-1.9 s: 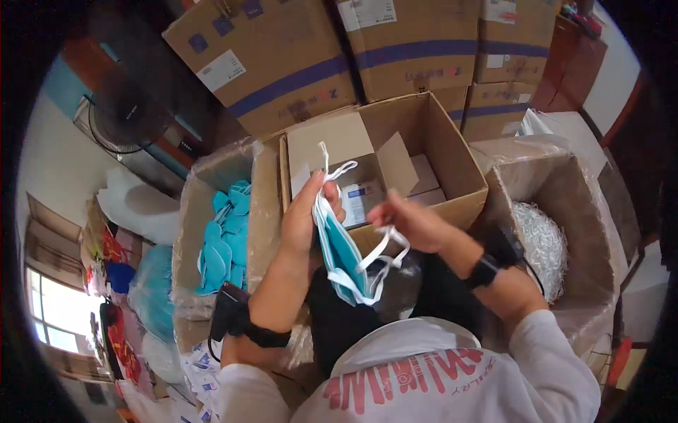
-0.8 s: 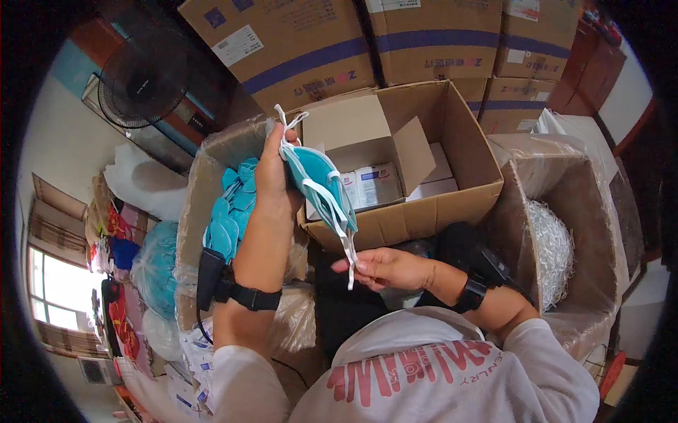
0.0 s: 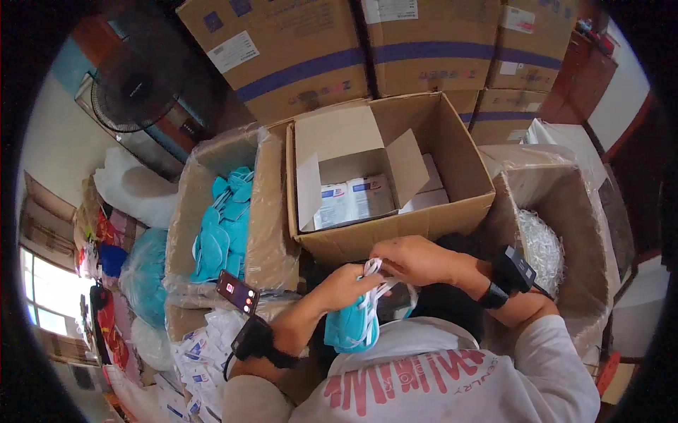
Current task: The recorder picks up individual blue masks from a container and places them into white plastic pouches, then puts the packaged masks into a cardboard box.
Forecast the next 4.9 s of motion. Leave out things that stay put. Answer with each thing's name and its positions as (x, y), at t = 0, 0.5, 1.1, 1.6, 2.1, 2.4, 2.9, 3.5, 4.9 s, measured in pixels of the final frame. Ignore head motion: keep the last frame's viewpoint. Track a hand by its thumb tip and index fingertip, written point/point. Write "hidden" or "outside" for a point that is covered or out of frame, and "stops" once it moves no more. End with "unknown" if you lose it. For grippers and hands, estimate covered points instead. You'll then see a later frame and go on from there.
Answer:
bunch of teal masks: (351, 321) (341, 346) (309, 348) (326, 303) (325, 295) (326, 294) (337, 289) (349, 202) (301, 221)
bunch of white elastic straps: (373, 286) (376, 332) (347, 326) (350, 259) (361, 290) (343, 270) (351, 292) (376, 233) (478, 217)
left hand: (380, 278)/(383, 281) (378, 322)/(371, 322) (339, 327)/(335, 327) (358, 266)/(348, 249) (340, 231)/(341, 244) (347, 231)/(343, 232) (332, 207)/(339, 237) (316, 139)/(321, 156) (249, 187)/(265, 187)
right hand: (384, 266)/(380, 260) (394, 331)/(393, 331) (486, 309)/(492, 316) (404, 266)/(401, 271) (373, 267)/(369, 274) (367, 282)/(357, 242) (345, 274)/(342, 272) (337, 323)/(354, 317) (443, 246)/(427, 214)

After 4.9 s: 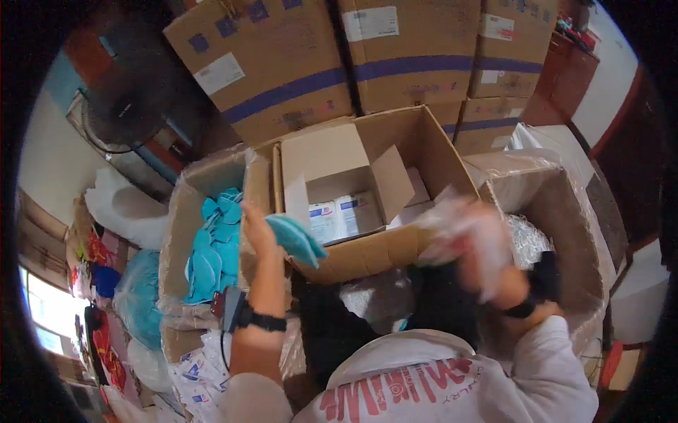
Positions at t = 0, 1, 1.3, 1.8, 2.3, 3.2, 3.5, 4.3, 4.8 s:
bunch of teal masks: (296, 239) (201, 202) hidden hidden hidden hidden hidden hidden hidden
stack of white printed pouches: (358, 214) (358, 214) (358, 214) (364, 215) (353, 199) (363, 235) (372, 303) (347, 331) (345, 340)
left hand: (243, 207)/(259, 207) (334, 210)/(342, 210) (359, 213)/(351, 210) (357, 210)/(344, 201) (345, 201)/(337, 197) (331, 213)/(338, 202) (373, 268)/(368, 252) (354, 294)/(350, 290) (345, 304)/(351, 306)
right hand: (433, 262)/(416, 232) (473, 241)/(474, 232) (414, 257)/(413, 251) (422, 263)/(420, 262) (422, 257)/(421, 255) (394, 265)/(385, 251) (396, 257)/(391, 241) (387, 306)/(392, 288) (384, 321)/(384, 312)

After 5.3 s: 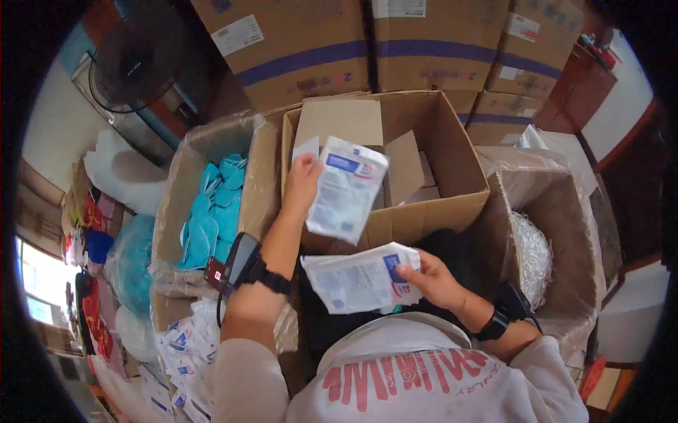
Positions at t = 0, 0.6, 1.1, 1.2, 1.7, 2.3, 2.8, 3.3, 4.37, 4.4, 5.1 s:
stack of white printed pouches: (360, 280) (362, 277) (359, 317) (365, 322) (350, 285) (360, 281) (341, 294) (336, 292) (311, 288) (304, 291) (199, 349)
bunch of teal masks: hidden hidden hidden hidden (346, 264) (413, 181) (401, 305) (391, 308) (378, 228) (408, 209) (465, 196)
bunch of white elastic straps: hidden hidden hidden hidden hidden hidden (374, 273) (374, 273) (359, 265) (390, 241) (473, 189)
left hand: (318, 162)/(319, 161) (383, 266)/(379, 261) (381, 277)/(376, 281) (382, 279)/(377, 287) (323, 226)/(325, 227) (316, 239)/(318, 241) (341, 256)/(341, 254) (334, 253)/(333, 252) (274, 252)/(273, 247) (257, 253)/(255, 246) (159, 367)/(149, 371)
right hand: (400, 269)/(393, 265) (404, 263)/(405, 262) (386, 291)/(399, 277) (387, 296)/(399, 282) (394, 333)/(404, 318) (451, 182)/(441, 178) (374, 276)/(365, 268) (368, 270)/(363, 262) (411, 211)/(403, 211) (434, 185)/(422, 191) (484, 175)/(467, 182)

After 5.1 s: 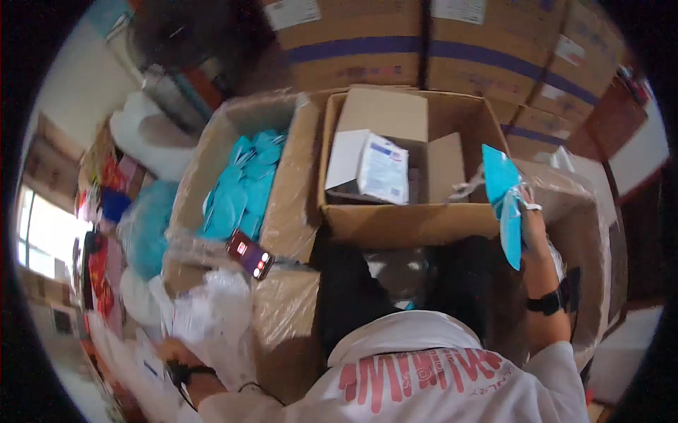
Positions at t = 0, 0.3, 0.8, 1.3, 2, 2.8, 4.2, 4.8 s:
bunch of teal masks: (505, 204) (490, 210) (465, 219) (487, 264) (468, 262) (438, 222) (431, 235) (416, 222)
bunch of white elastic straps: (514, 199) (500, 203) (489, 210) (483, 225) (433, 276) (418, 252) (441, 255) (422, 262)
left hand: (161, 331)/(149, 334) (245, 334)/(230, 324) (210, 294)/(209, 291) (474, 263)/(484, 202) (439, 242)/(443, 231) (417, 239)/(419, 216) (440, 189)/(432, 188) (428, 180)/(421, 182)
right hand: (526, 187)/(509, 190) (506, 196)/(494, 197) (486, 200)/(478, 204) (485, 243)/(482, 228) (470, 236)/(450, 218) (467, 219)/(464, 211) (456, 222)/(453, 225) (433, 230)/(427, 238)

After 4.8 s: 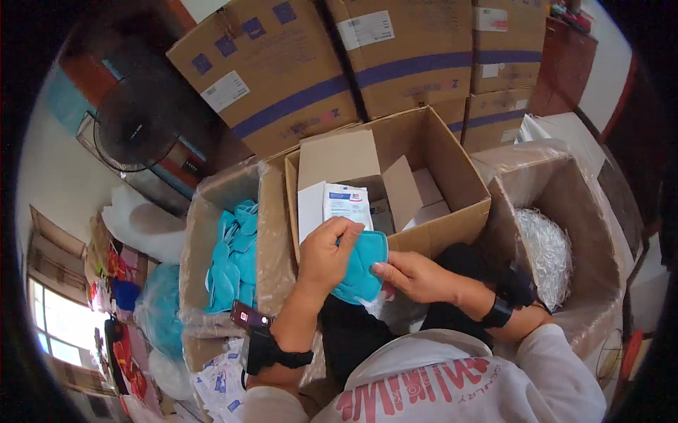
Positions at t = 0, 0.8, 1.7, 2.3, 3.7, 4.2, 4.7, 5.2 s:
bunch of teal masks: (361, 266) (308, 297) (360, 364) (324, 379) (290, 265) (291, 263) (293, 254) (266, 272)
bunch of white elastic straps: (377, 299) (359, 284) (399, 332) (367, 347) (325, 271) (331, 273) (337, 273) (333, 286)
left hand: (358, 227)/(356, 229) (299, 245)/(311, 266) (400, 342)/(393, 349) (353, 367)/(345, 365) (240, 201)/(256, 208) (241, 198)/(257, 205) (240, 204)/(256, 207) (247, 222)/(236, 201)
right hand: (378, 269)/(380, 275) (406, 283)/(408, 291) (410, 343)/(415, 338) (492, 308)/(493, 309) (373, 260)/(362, 283) (368, 268)/(355, 284) (355, 278)/(342, 299) (391, 280)/(396, 300)

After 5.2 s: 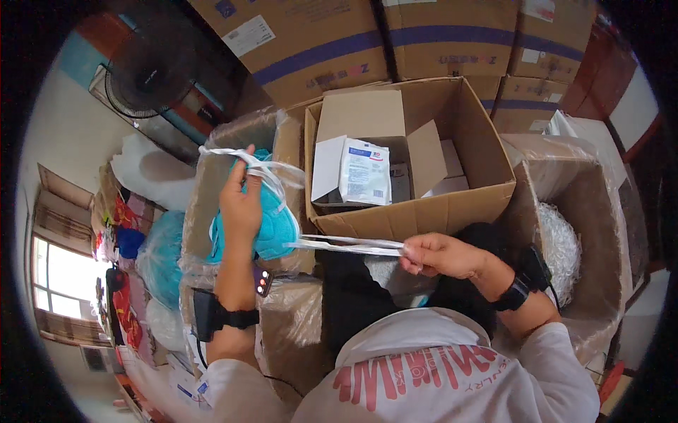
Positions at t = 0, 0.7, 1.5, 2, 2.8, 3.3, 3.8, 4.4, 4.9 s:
bunch of teal masks: (272, 222) (368, 305) (333, 348) (346, 287) (318, 265) (356, 267) (320, 219) (347, 228) (330, 207)
bunch of white elastic straps: (344, 245) (373, 279) (371, 314) (378, 292) (343, 271) (366, 272) (359, 209) (365, 217) (380, 274)
left hand: (258, 166)/(248, 144) (366, 252)/(380, 253) (362, 329)/(369, 324) (362, 243)/(363, 248) (342, 215)/(340, 219) (357, 192)/(360, 211) (284, 166)/(305, 178) (321, 182)/(336, 198) (289, 174)/(303, 184)
right hand: (407, 248)/(408, 270) (382, 275)/(385, 272) (514, 303)/(515, 313) (422, 250)/(419, 253) (401, 251)/(403, 206) (350, 242)/(350, 250) (392, 153)/(377, 176) (360, 233)/(361, 228) (386, 286)/(384, 291)

